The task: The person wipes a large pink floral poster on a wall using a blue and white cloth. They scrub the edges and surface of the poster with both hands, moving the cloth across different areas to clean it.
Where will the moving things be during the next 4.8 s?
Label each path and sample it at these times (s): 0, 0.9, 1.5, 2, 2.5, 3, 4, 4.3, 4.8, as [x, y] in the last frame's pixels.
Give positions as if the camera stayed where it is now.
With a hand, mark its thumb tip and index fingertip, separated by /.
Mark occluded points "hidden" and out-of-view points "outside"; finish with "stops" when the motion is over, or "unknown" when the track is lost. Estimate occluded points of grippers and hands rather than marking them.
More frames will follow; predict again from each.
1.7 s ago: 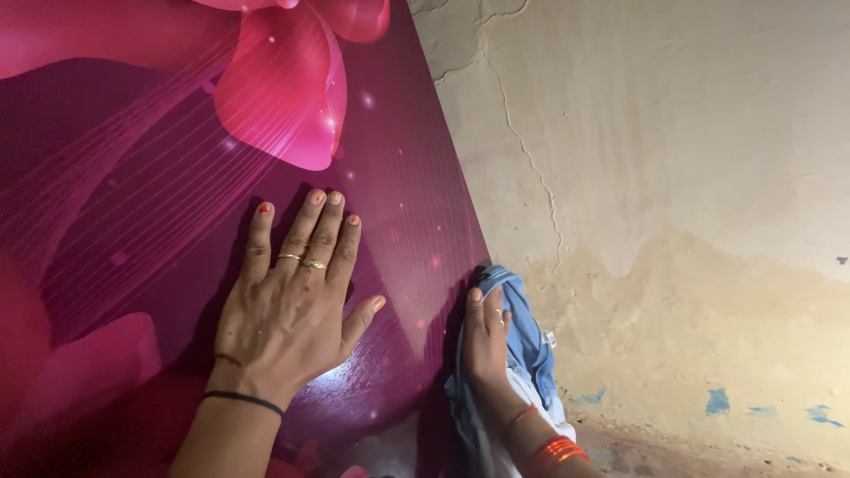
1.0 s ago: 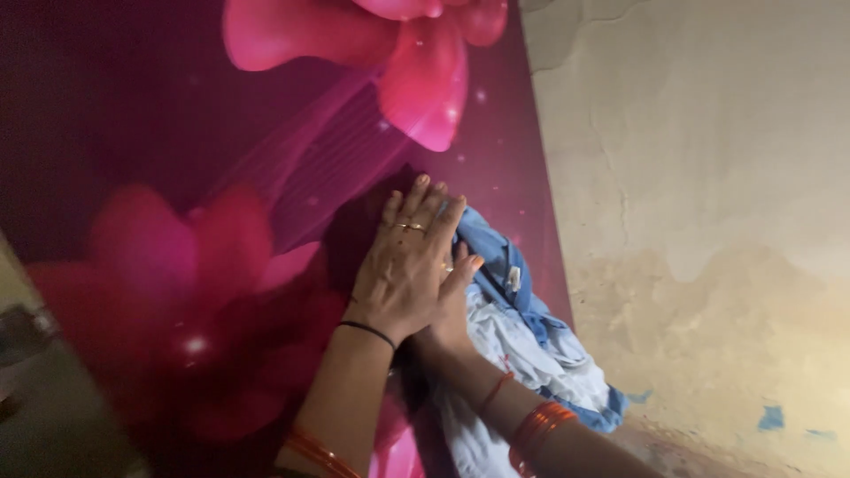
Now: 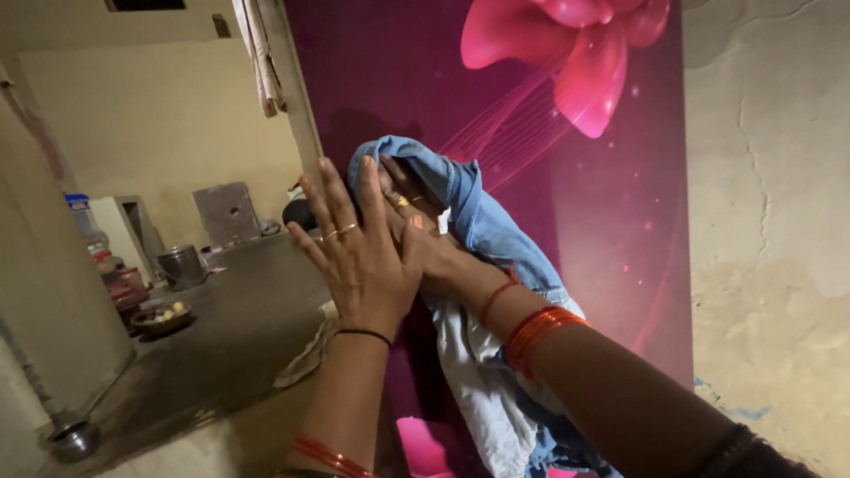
blue and white cloth: [489, 285] [485, 395] [491, 458] [456, 340] [502, 278] [558, 240] [627, 271] [618, 273] [550, 253]
left hand: [415, 220]/[362, 159] [413, 394]/[351, 347] [436, 459]/[372, 419] [393, 300]/[333, 252] [431, 216]/[392, 159] [485, 200]/[458, 140] [495, 200]/[466, 146] [491, 198]/[467, 143] [474, 207]/[452, 150]
right hand: [367, 277]/[358, 210] [386, 397]/[366, 356] [440, 413]/[405, 408] [340, 328]/[323, 273] [413, 191]/[411, 140] [512, 134]/[521, 90] [638, 154]/[662, 148] [605, 162]/[635, 145] [458, 202]/[482, 146]

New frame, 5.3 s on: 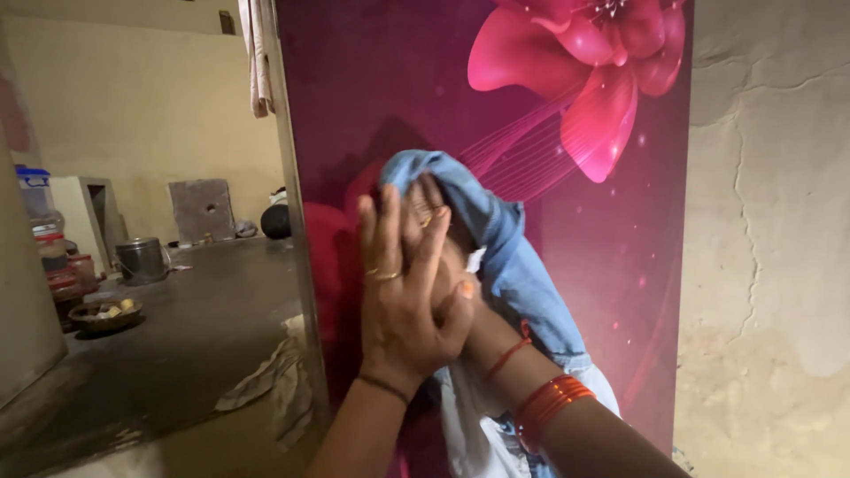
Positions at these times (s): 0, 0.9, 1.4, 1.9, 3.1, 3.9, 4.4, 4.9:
blue and white cloth: [498, 305] [453, 395] [537, 380] [605, 364] [583, 417] [473, 423] [443, 470] outside
left hand: [462, 283]/[438, 211] [402, 387]/[356, 338] [441, 342]/[403, 284] [442, 343]/[404, 285] [461, 345]/[420, 290] [412, 376]/[384, 317] [360, 451]/[309, 399] outside/[337, 441]
right hand: [389, 250]/[393, 196] [340, 390]/[325, 340] [458, 307]/[463, 255] [579, 260]/[597, 224] [539, 317]/[576, 289] [377, 370]/[382, 313] [342, 458]/[332, 395] outside/[340, 439]

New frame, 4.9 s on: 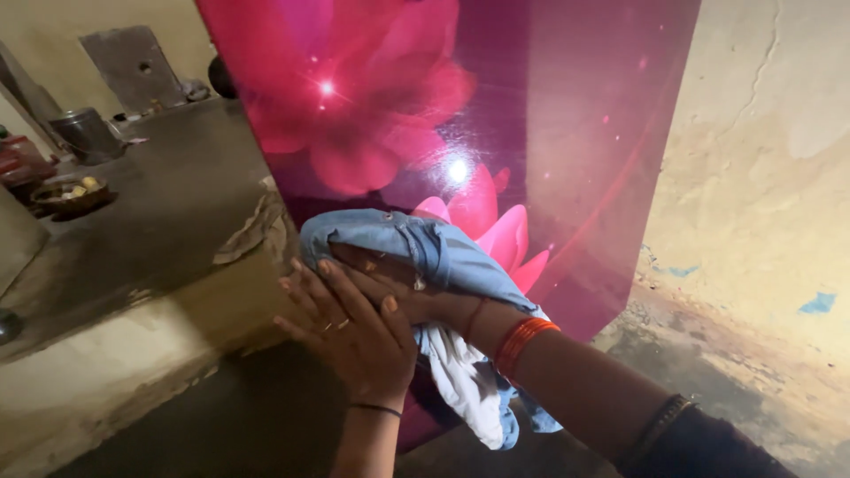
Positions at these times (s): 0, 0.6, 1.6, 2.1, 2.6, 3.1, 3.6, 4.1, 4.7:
blue and white cloth: [445, 303] [535, 264] [626, 252] [594, 273] [569, 270] [494, 322] [415, 390] outside outside
left hand: [388, 295]/[325, 262] [503, 242]/[466, 192] [531, 234]/[519, 185] [556, 235]/[536, 183] [523, 279]/[496, 229] [461, 317]/[413, 277] [405, 375]/[327, 360] [389, 361]/[345, 321] outside/[288, 300]
right hand: [364, 297]/[332, 261] [457, 250]/[450, 201] [632, 156]/[655, 133] [610, 175]/[640, 160] [515, 210]/[563, 176] [404, 282]/[426, 240] [344, 362]/[342, 332] [375, 373]/[357, 375] [363, 338]/[329, 264]

